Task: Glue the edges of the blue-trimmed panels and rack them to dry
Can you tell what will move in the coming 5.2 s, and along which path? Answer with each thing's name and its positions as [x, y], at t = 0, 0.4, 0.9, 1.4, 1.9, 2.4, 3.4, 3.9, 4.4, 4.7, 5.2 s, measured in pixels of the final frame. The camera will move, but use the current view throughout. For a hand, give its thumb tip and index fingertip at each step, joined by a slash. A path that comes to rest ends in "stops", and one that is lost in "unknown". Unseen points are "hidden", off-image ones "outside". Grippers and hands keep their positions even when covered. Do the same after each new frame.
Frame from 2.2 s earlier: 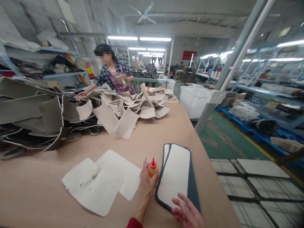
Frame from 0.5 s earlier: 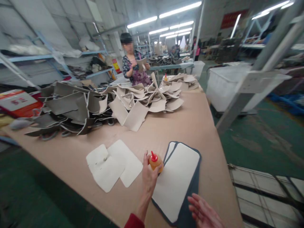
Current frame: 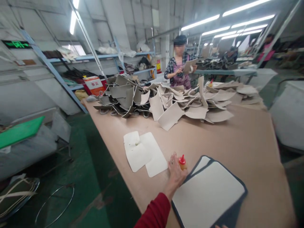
stained white scrap sheet: [137, 151] [137, 151] [134, 154] [138, 154] [138, 178] [154, 163] [143, 149] [144, 151] [145, 155] [147, 155] [156, 148]
left hand: [185, 173]/[176, 154] [173, 172]/[162, 154] [118, 151]/[116, 149] [125, 142]/[130, 142] [119, 170]/[130, 160] [105, 126]/[128, 120] [134, 122]/[144, 115] [128, 118]/[143, 114] [126, 120]/[144, 116] [125, 118]/[140, 116] [121, 122]/[140, 119]

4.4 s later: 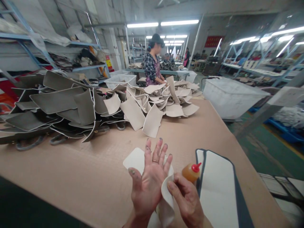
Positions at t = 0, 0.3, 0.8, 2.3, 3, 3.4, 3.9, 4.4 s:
stained white scrap sheet: [166, 198] [164, 193] [176, 180] [164, 176] [160, 185] [165, 187] [152, 198] [147, 217]
left hand: [124, 163]/[149, 139] [113, 156]/[135, 140] [112, 171]/[142, 147] [117, 201]/[144, 158] [126, 227]/[140, 158] [126, 191]/[144, 154] [161, 196]/[150, 158] [153, 224]/[152, 161]
right hand: [169, 182]/[173, 196] [181, 181]/[183, 192] [187, 186]/[186, 196] [178, 187]/[174, 191] [174, 195]/[167, 199] [183, 198]/[182, 187] [162, 207]/[158, 213] [152, 225]/outside

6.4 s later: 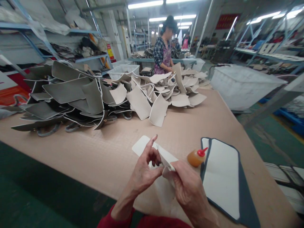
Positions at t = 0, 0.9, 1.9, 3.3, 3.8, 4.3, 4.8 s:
stained white scrap sheet: [166, 171] [163, 167] [165, 162] [164, 169] [180, 170] [170, 172] [170, 169]
left hand: [167, 166]/[155, 135] [155, 157]/[158, 140] [151, 178]/[170, 146] [160, 186]/[173, 156] [117, 142]/[144, 132] [119, 162]/[146, 132] [150, 161]/[147, 145]
right hand: [171, 170]/[166, 175] [170, 175]/[165, 172] [164, 181]/[156, 178] [166, 182]/[166, 192] [200, 157]/[197, 160] [178, 161]/[172, 159] [188, 149]/[182, 148]

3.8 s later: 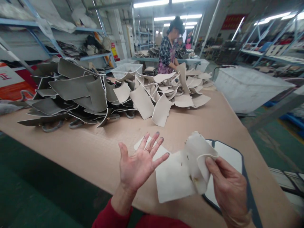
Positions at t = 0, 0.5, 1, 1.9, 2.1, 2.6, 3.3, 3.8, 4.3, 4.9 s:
stained white scrap sheet: [184, 171] [175, 172] [175, 169] [137, 167] [141, 170] [141, 168] [137, 159] stops
left hand: [122, 140]/[148, 131] [126, 160]/[152, 131] [153, 160]/[151, 144] [132, 159]/[128, 152] [135, 161]/[131, 156] [132, 170]/[134, 161] [129, 163]/[130, 163] [150, 169]/[150, 160] [188, 178]/[197, 184] [154, 183]/[159, 179]
right hand: [205, 159]/[202, 161] [183, 162]/[177, 159] [193, 150]/[187, 148] [258, 161]/[272, 146] [183, 172]/[181, 165] [145, 190]/[144, 193] [170, 182]/[160, 178] [176, 184]/[167, 174] [191, 206]/[191, 187] [190, 212]/[186, 205]

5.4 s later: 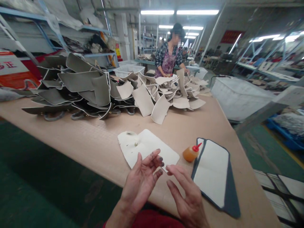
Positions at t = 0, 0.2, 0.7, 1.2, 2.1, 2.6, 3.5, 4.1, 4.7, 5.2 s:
glue bottle with red nozzle: [191, 153] [191, 153] [193, 152] [230, 162] [285, 185] [282, 162] outside outside outside outside
blue-trimmed white panel: [211, 172] [211, 172] [211, 172] [211, 172] [209, 172] [207, 166] [237, 197] [219, 177] [210, 177] [226, 192]
left hand: [140, 152]/[156, 152] [161, 156]/[160, 148] [198, 159]/[193, 140] [233, 172]/[228, 140] [215, 155]/[206, 149] [212, 155]/[206, 147] [269, 188]/[260, 187] [285, 176]/[270, 172] [285, 179]/[272, 178] outside
right hand: [171, 182]/[166, 170] [179, 177]/[179, 168] unknown

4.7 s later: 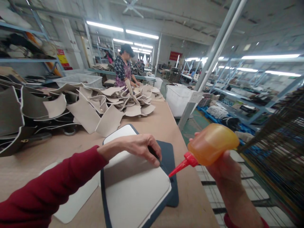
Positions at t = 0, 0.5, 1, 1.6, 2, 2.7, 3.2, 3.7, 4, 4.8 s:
glue bottle with red nozzle: [211, 145] [231, 153] [240, 160] [246, 166] [248, 166] [246, 174] [246, 179] [243, 179] [242, 177] [203, 171]
blue-trimmed white panel: [134, 184] [146, 199] [150, 206] [146, 202] [147, 201] [139, 200] [134, 191] [130, 185] [132, 183] [138, 163]
left hand: [159, 168]/[159, 168] [176, 182]/[175, 180] [180, 187]/[180, 185] [170, 171]/[166, 170] [169, 166]/[163, 167] [164, 161]/[157, 164] [159, 157]/[154, 159] [154, 151]/[151, 154] [153, 145]/[149, 147] [152, 129]/[149, 133]
right hand: [227, 148]/[209, 130] [254, 157]/[224, 135] [262, 166]/[235, 141] [261, 173]/[248, 154] [260, 175]/[255, 159] [257, 183]/[248, 158] [264, 194]/[245, 157] [255, 190]/[246, 164] [245, 185]/[246, 167] [213, 175]/[218, 165]

